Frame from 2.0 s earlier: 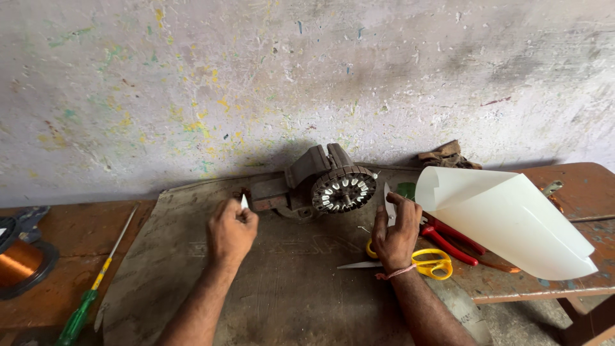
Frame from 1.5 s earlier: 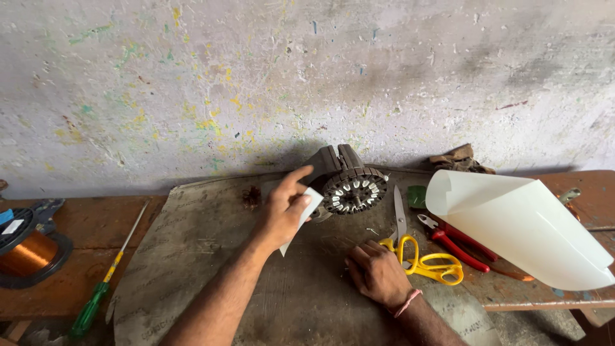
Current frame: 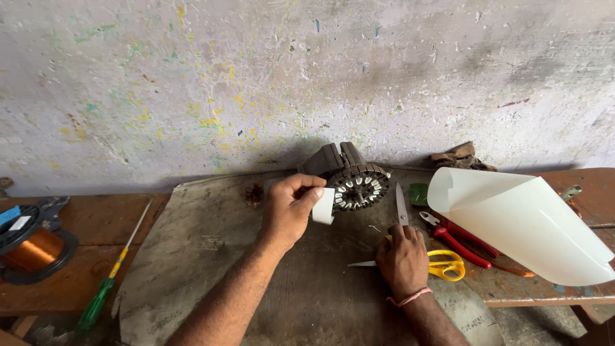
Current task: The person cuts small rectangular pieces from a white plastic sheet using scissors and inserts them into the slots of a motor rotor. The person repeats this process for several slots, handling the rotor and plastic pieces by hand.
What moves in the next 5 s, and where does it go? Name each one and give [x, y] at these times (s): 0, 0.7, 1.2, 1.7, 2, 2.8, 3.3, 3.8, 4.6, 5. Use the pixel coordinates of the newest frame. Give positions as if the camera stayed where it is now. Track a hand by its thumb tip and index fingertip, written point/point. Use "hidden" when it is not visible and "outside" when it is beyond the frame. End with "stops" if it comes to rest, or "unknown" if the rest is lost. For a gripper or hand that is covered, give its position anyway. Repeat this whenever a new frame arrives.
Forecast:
white plastic strip: [324, 205] [341, 211] [339, 167] [356, 151] [358, 151] [359, 155] [362, 154] [372, 160] [364, 229] [342, 137]
large yellow-handled scissors: [402, 216] [407, 232] [421, 240] [352, 232] [351, 228] [354, 228] [353, 229] [350, 230] [408, 209] [379, 227]
left hand: [320, 191]/[323, 184] [330, 214]/[335, 201] [314, 187]/[312, 179] [333, 162]/[333, 154] [333, 163]/[333, 154] [337, 164]/[338, 155] [339, 164]/[337, 158] [336, 166]/[330, 167] [341, 245]/[346, 237] [324, 146]/[319, 133]
right hand: [386, 239]/[392, 231] [401, 235]/[419, 220] [419, 279]/[420, 239] [373, 265]/[365, 226] [367, 267]/[363, 226] [366, 270]/[361, 227] [368, 266]/[362, 230] [367, 274]/[361, 232] [404, 239]/[410, 209] [382, 265]/[383, 217]

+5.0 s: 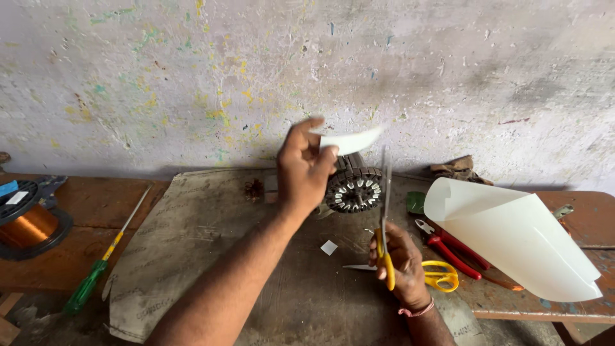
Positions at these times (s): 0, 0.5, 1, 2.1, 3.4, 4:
white plastic strip: [350, 141] [377, 160] [375, 160] [391, 174] [391, 246] [356, 133]
large yellow-handled scissors: [384, 226] [369, 233] [368, 233] [368, 232] [430, 219] [375, 241]
left hand: [332, 149]/[328, 136] [353, 167]/[354, 157] [353, 167]/[354, 158] [357, 167]/[354, 161] [383, 244]/[383, 224] [336, 147]/[334, 141]
right hand: [377, 269]/[382, 223] [370, 271]/[369, 230] [367, 273]/[367, 231] [369, 269]/[368, 232] [413, 244]/[422, 223] [361, 277]/[379, 228]

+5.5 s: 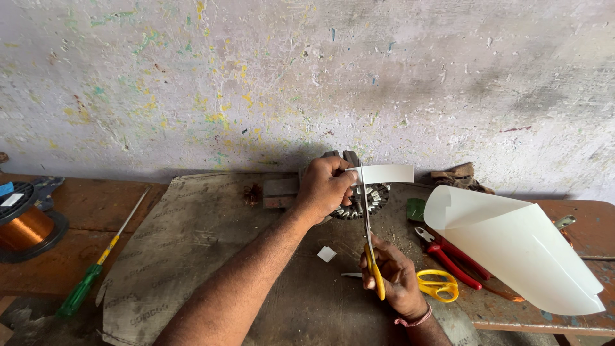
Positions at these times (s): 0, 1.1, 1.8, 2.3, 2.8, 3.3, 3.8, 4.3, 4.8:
white plastic strip: [381, 174] [360, 181] [420, 252] [407, 249] [393, 246] [377, 242] [362, 166] [376, 174] [375, 174]
large yellow-handled scissors: [369, 240] [365, 241] [386, 231] [414, 236] [429, 236] [422, 241] [369, 244] stops
left hand: [355, 174]/[355, 175] [353, 177]/[348, 177] [336, 238]/[340, 234] [370, 252]/[377, 240] [401, 255]/[414, 240] [351, 246]/[372, 241] [345, 167]/[346, 160] [357, 174]/[359, 168] [356, 176]/[358, 170]
right hand: [367, 280]/[370, 236] [366, 279]/[367, 240] [376, 269]/[384, 230] [388, 268]/[415, 231] [395, 269]/[430, 235] [390, 275]/[422, 234] [361, 288]/[371, 235] stops

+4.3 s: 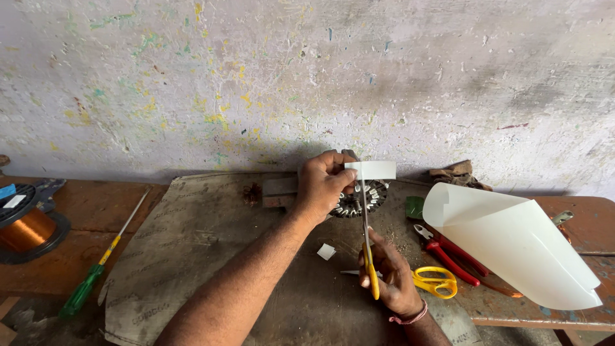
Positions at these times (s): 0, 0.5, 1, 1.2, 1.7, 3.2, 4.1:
white plastic strip: [371, 170] [370, 171] [369, 171] [369, 170] [361, 180] [349, 163] [364, 173]
left hand: [353, 171]/[354, 165] [352, 173]/[354, 167] [352, 173]/[353, 168] [353, 173]/[353, 169] [355, 175]/[348, 176] [344, 166]/[342, 156] [357, 174]/[356, 167]

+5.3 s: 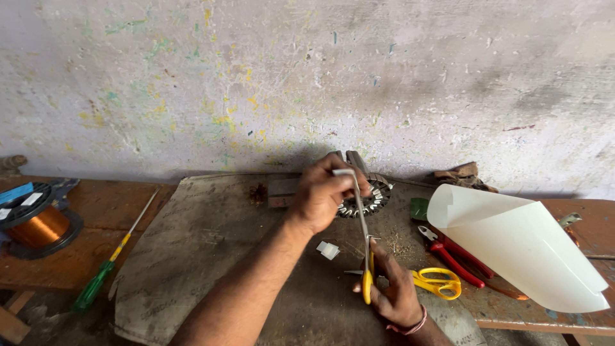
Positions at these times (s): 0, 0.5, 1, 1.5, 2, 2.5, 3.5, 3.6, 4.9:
large yellow-handled scissors: [365, 242] [421, 220] [394, 225] stops
pointed yellow-handled scissors: [420, 280] [420, 280] [420, 280] [389, 248] [403, 258] [398, 251] stops
small white plastic piece: [342, 172] [309, 238] [320, 249] [346, 265] [351, 264] stops
left hand: [350, 177]/[346, 177] [309, 235]/[303, 232] [320, 247]/[321, 246] [341, 259]/[349, 258] [347, 259]/[347, 239] [347, 257]/[347, 241] [347, 261]/[348, 250] stops
right hand: [363, 283]/[374, 242] [407, 235]/[422, 227] [393, 239]/[395, 235] [387, 243]/[389, 240] [356, 261]/[353, 252] [358, 263]/[355, 255] [358, 264]/[355, 259] [358, 264]/[355, 259] [364, 268]/[355, 263]

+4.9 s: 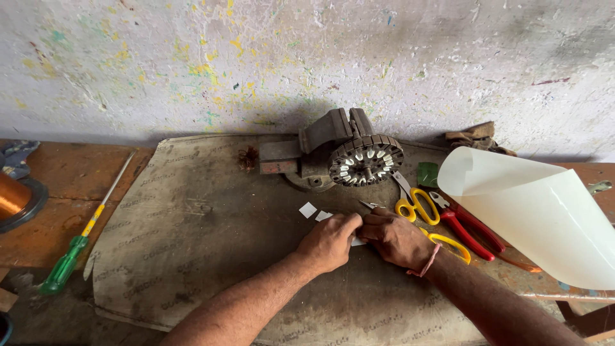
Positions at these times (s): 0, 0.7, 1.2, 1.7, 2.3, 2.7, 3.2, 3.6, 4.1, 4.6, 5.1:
pointed yellow-handled scissors: [426, 236] [413, 224] [445, 236] [430, 241] [430, 246] [420, 254] [420, 250] [423, 257] [429, 261] stops
small white plastic piece: [357, 240] [357, 239] [354, 231] [357, 232] [357, 232] [355, 226] [355, 226] [355, 226] [356, 228] [364, 213] [351, 140]
left hand: [350, 235]/[353, 226] [347, 247]/[346, 240] [358, 243]/[347, 210] [357, 245]/[349, 210] [357, 249]/[345, 207] [349, 247]/[337, 201] [338, 237]/[351, 202] [335, 235]/[348, 205] [346, 229]/[356, 212] [362, 210]/[366, 211] [342, 144]/[350, 136]
right hand: [369, 243]/[360, 237] [392, 222]/[383, 210] [385, 220]/[384, 220] [367, 232]/[377, 231] [373, 223]/[378, 220] [365, 244]/[355, 227] [372, 244]/[357, 224] [376, 252]/[361, 233] [376, 255]/[364, 240] [375, 249]/[370, 242] [377, 250]/[373, 244]

